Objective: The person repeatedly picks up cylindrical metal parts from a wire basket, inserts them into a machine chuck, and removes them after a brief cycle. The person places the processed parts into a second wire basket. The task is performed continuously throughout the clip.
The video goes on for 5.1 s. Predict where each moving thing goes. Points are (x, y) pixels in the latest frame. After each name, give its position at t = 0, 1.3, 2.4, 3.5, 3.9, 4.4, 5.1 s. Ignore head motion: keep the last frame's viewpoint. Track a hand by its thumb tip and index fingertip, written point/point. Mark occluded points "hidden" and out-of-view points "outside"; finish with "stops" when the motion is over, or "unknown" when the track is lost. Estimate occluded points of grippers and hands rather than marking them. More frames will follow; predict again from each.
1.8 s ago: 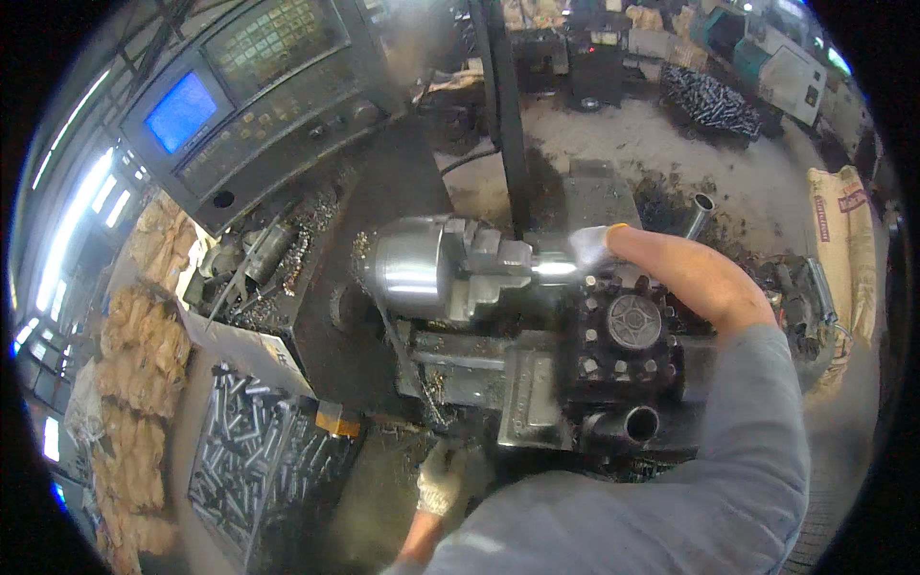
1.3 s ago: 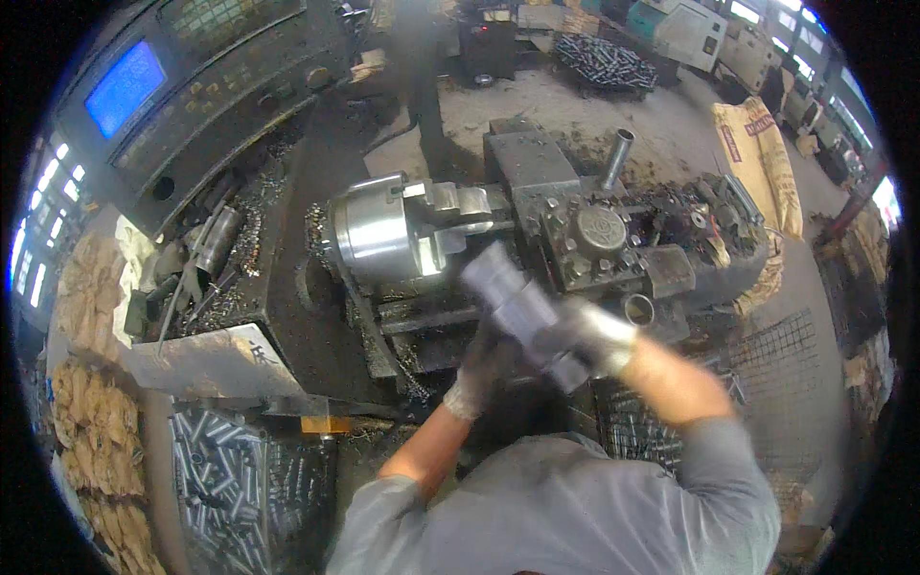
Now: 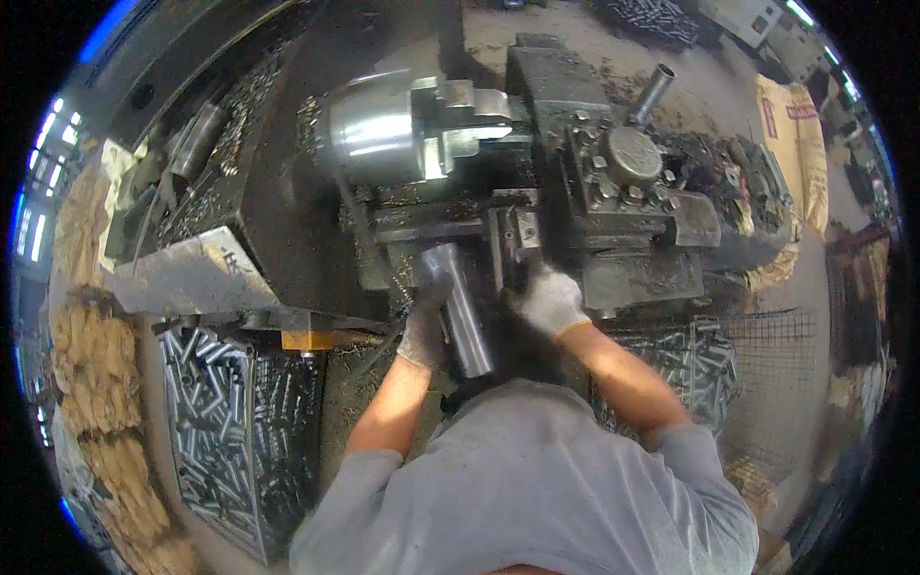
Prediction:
flared steel tube: (459, 310) (522, 113) (515, 109) hidden hidden hidden hidden
split steel clamping sleeve: (517, 244) (481, 118) (475, 109) hidden hidden hidden hidden
left hand: (441, 268)/(470, 272) (429, 138)/(416, 89) (285, 336)/(258, 335) outside outside outside (261, 450)/(256, 449)
right hand: (514, 297)/(523, 260) (549, 144)/(538, 122) (656, 142)/(645, 118) (440, 467)/(440, 464) (420, 524)/(417, 513) (369, 521)/(366, 512) (266, 358)/(265, 353)

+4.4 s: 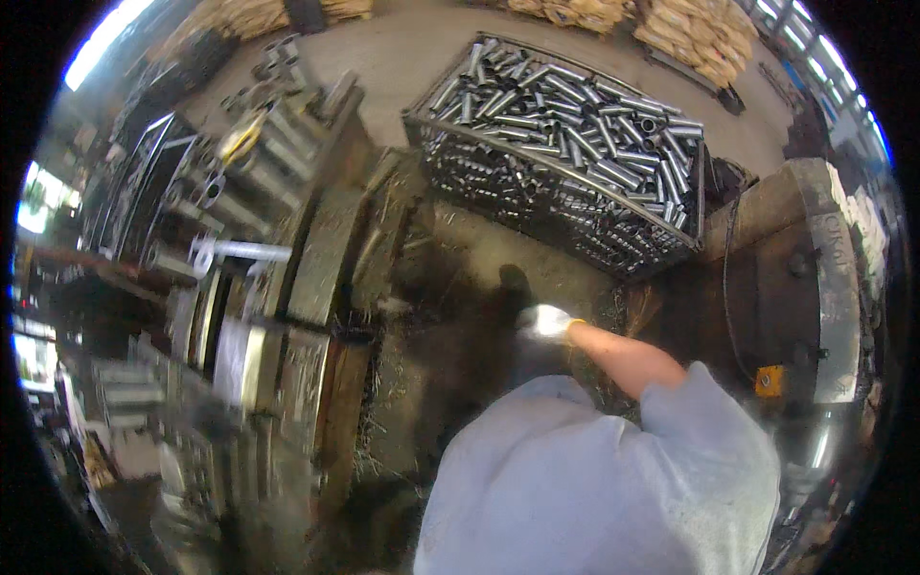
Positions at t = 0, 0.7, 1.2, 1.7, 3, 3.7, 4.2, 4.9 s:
flared steel tube: hidden (552, 151) (552, 137) (378, 338) (236, 457) (210, 478) stops
flared steel tube: hidden (614, 193) (611, 180) (470, 166) (137, 315) stops
flared steel tube: (158, 452) (158, 452) (158, 452) (158, 452) (158, 452) (158, 452) (155, 434) (56, 379)
split steel clamping sleeve: (157, 474) (157, 474) (157, 474) (157, 474) (157, 474) (157, 474) (157, 474) (60, 401)
left hand: (349, 484)/(340, 487) (536, 172)/(531, 163) (551, 156)/(535, 165) (427, 366)/(410, 350) (262, 447)/(239, 444) (205, 541)/(185, 548) (170, 490)/(147, 497) (166, 489)/(139, 496)
right hand: (519, 338)/(516, 328) (621, 201)/(622, 199) (607, 183)/(614, 190) (472, 197)/(464, 175) (191, 411)/(191, 403) (59, 359)/(61, 345) (181, 418)/(178, 404) (96, 371)/(78, 334)

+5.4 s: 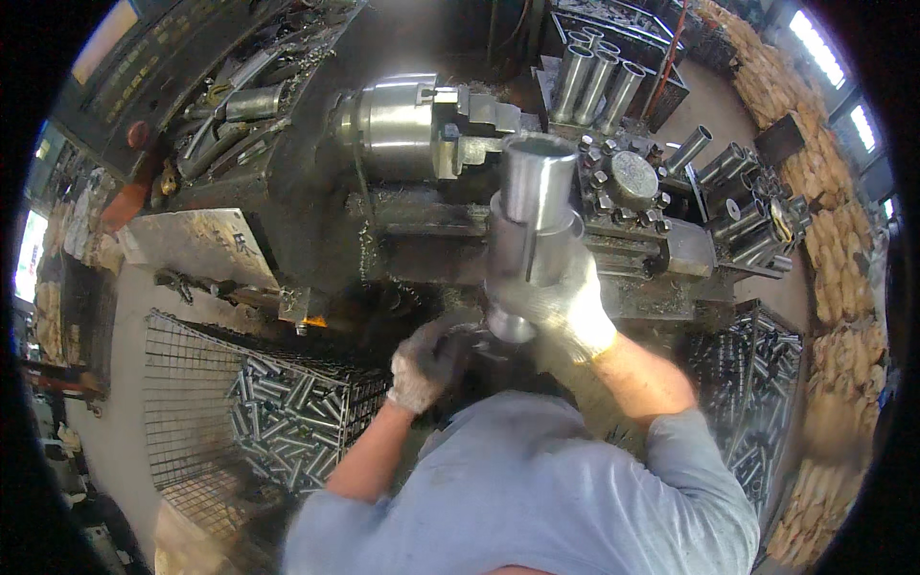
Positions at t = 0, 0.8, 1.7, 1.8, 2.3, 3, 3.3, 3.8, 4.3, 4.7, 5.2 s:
flared steel tube: (555, 238) (555, 238) (420, 257) (416, 260) (503, 223) (530, 132) (530, 132) (530, 129) (530, 129) (530, 129) hidden
flared steel tube: (529, 237) (539, 313) (629, 280) (629, 280) (629, 280) (629, 280) (629, 280) (629, 280) (629, 280) (629, 280) (445, 495)
split steel clamping sleeve: (530, 252) (494, 302) (510, 270) (510, 270) (508, 245) (492, 127) (493, 126) (493, 126) (493, 126) (493, 126) hidden
left hand: (464, 346)/(450, 312) (468, 281)/(488, 276) (391, 229)/(420, 223) (392, 232)/(417, 228) (448, 217)/(482, 203) (335, 343)/(348, 342) (285, 343)/(302, 348) (266, 315)/(242, 318) (199, 98)/(170, 73) (438, 402)/(430, 400) (469, 533)/(468, 533)
right hand: (488, 293)/(503, 238) (536, 356)/(539, 326) (511, 297)/(514, 280) (512, 291)/(514, 275) (506, 290)/(515, 241) (547, 164)/(548, 147) (537, 154)/(546, 143) (674, 143)/(670, 133) (702, 307)/(702, 293) (625, 310)/(626, 272) (463, 470)/(430, 468)

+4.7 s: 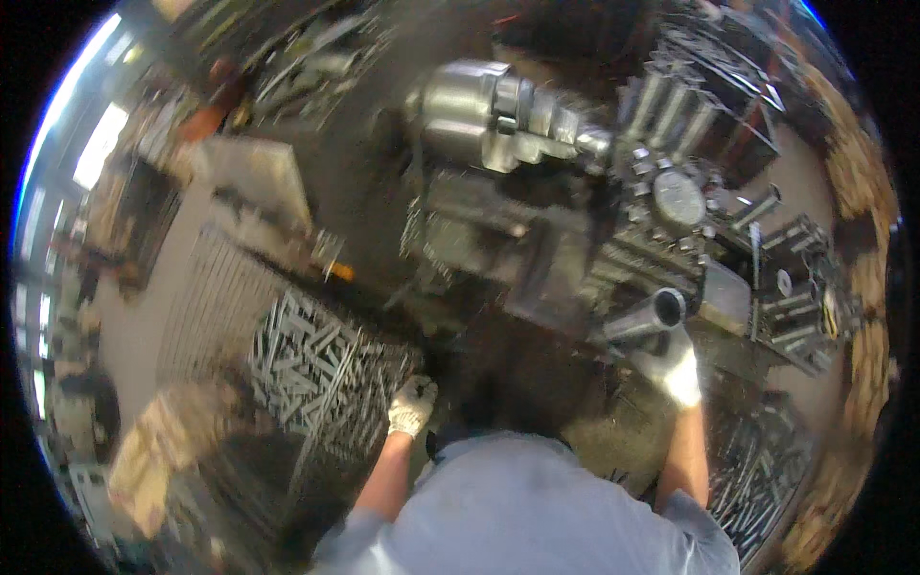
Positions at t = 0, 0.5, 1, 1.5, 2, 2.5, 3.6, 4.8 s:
flared steel tube: (643, 318) (384, 464) outside outside stops
left hand: (433, 386)/(427, 382) (420, 526)/(421, 526) outside outside outside outside outside outside
right hand: (639, 350)/(651, 311) (417, 450)/(385, 435) outside outside outside outside unknown

